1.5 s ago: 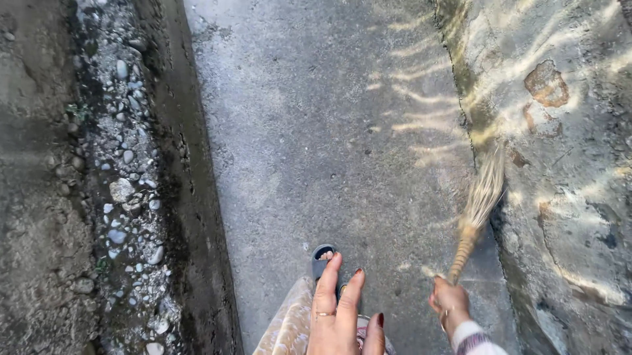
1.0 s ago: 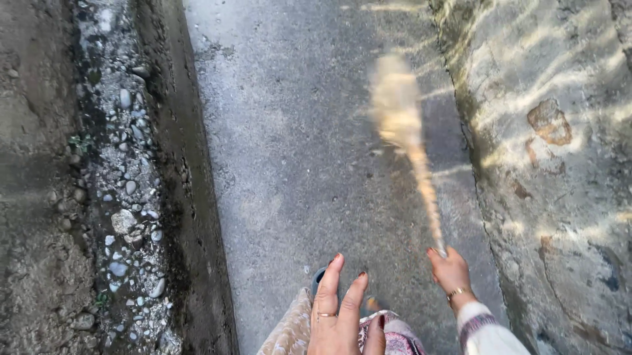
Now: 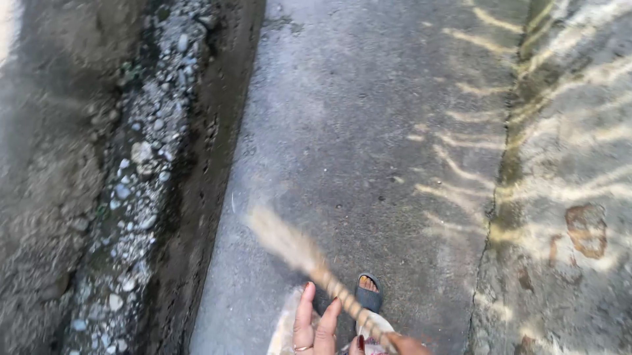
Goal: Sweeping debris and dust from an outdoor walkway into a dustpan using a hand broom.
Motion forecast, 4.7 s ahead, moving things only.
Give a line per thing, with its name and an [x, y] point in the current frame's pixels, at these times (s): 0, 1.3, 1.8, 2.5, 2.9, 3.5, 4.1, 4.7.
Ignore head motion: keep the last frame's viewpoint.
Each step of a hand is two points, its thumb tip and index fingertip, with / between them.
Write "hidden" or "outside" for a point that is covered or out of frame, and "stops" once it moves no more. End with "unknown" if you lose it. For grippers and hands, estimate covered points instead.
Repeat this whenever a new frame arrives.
straw hand broom: [320, 273] [324, 159] [272, 219] [281, 179] [303, 116] [351, 133] [317, 99] [326, 101]
left hand: [353, 329]/[335, 305] [302, 348]/[274, 330] [245, 304]/[220, 279] [212, 257]/[192, 236] [180, 234]/[148, 203] outside outside unknown
right hand: [391, 344]/[384, 321] [348, 228]/[352, 207] [310, 246]/[311, 233] [318, 207]/[320, 196] [350, 188]/[350, 163] [410, 217]/[415, 186] [317, 256]/[340, 241] [338, 287]/[358, 287]

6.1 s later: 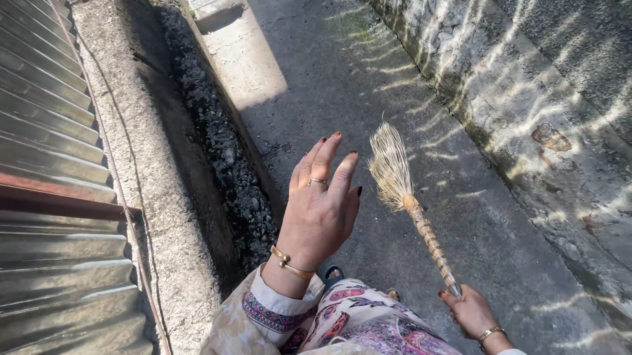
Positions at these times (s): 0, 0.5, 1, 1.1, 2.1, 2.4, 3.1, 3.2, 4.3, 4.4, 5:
straw hand broom: [411, 204] [442, 184] [461, 195] [463, 200] [470, 196] [469, 177] [418, 266] [375, 210] [346, 174] [361, 220] [349, 198]
left hand: [354, 191]/[353, 155] [423, 212]/[429, 174] [499, 228]/[519, 190] [501, 229]/[522, 189] [512, 241]/[536, 205] [494, 246]/[507, 212] [343, 212]/[337, 192] [333, 213]/[328, 195] [367, 178]/[353, 165] [367, 179]/[354, 168] [373, 235]/[354, 230]
right hand: [441, 292]/[450, 300] [485, 293]/[499, 295] [509, 314]/[520, 312] [509, 319]/[520, 317] [505, 316]/[518, 316] [495, 298]/[507, 290] [403, 281]/[404, 285] [369, 244]/[371, 247] [416, 205]/[408, 190] [428, 220]/[418, 215] [416, 208]/[404, 195]

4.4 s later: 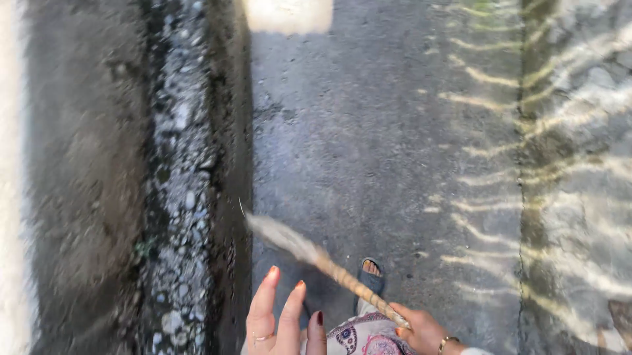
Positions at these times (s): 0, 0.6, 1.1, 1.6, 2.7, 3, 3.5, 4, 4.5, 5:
straw hand broom: [322, 262] [316, 243] [293, 208] [293, 336] outside outside outside outside outside outside
left hand: [314, 315]/[301, 290] outside outside outside outside outside outside outside outside outside
right hand: [395, 317]/[390, 299] [385, 313]/[382, 284] [330, 274]/[335, 253] outside/[354, 352] outside outside outside outside outside outside

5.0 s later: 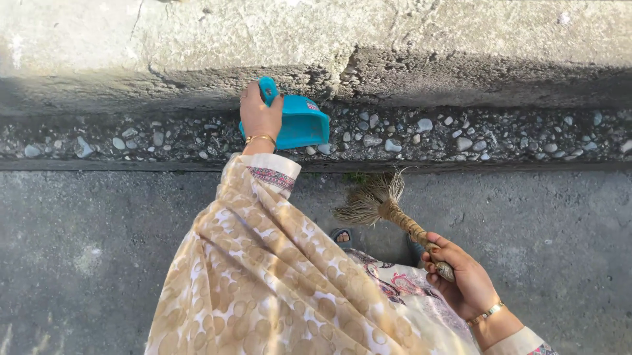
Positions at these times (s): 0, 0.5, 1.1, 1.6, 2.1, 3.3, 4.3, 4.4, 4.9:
straw hand broom: [390, 210] [474, 241] outside outside outside outside outside outside outside
blue plastic dustpan: [293, 120] [406, 166] outside outside outside outside outside outside outside
left hand: [281, 96]/[261, 86] [403, 156]/[382, 153] outside outside outside outside outside outside outside
right hand: [436, 249]/[424, 235] [513, 301]/[503, 284] outside outside outside/[628, 308] outside outside outside outside

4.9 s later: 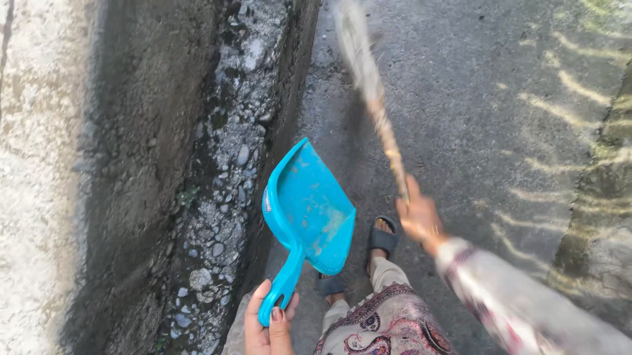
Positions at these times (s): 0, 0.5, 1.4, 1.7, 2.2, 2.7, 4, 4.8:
straw hand broom: [375, 106] [430, 126] [508, 85] [496, 238] [487, 61] [469, 182] [628, 39] [630, 49]
blue plastic dustpan: [306, 212] [329, 178] [371, 138] [388, 112] [398, 80] [410, 56] [528, 43] outside
left hand: [275, 310]/[266, 288] [298, 274]/[286, 255] [325, 232]/[313, 214] [333, 201]/[321, 183] [329, 141]/[323, 129] [332, 108]/[328, 98] [464, 100]/[441, 92] [499, 74]/[469, 67]
right hand: [400, 202]/[407, 177] [472, 185]/[472, 177] [519, 194]/[534, 170] [453, 267]/[454, 273] [453, 152]/[457, 152] [436, 193]/[436, 198] [575, 140]/[591, 131] [564, 155]/[569, 151]

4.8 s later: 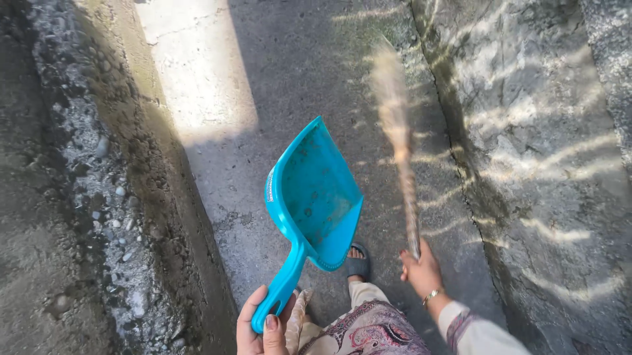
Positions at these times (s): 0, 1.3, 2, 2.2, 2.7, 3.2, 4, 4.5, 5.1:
straw hand broom: [401, 150] [328, 153] [284, 134] [258, 162] [225, 126] [229, 174] [236, 86] [187, 94] outside
blue plastic dustpan: [312, 199] [279, 222] [197, 279] [187, 272] [161, 238] [148, 201] [161, 150] [141, 120] [154, 118]
left hand: [270, 315]/[263, 293] [250, 348]/[243, 327] outside outside [158, 331]/[155, 326] [144, 297]/[139, 291] [152, 235]/[150, 234] [132, 199]/[130, 201] [119, 187]/[146, 185]
right hand: [401, 251]/[407, 239] [366, 213]/[366, 198] [328, 180]/[329, 166] [323, 217]/[316, 199] [266, 166]/[267, 152] [272, 175]/[274, 170] [293, 102]/[293, 94] [238, 110]/[238, 100] [163, 32]/[169, 35]

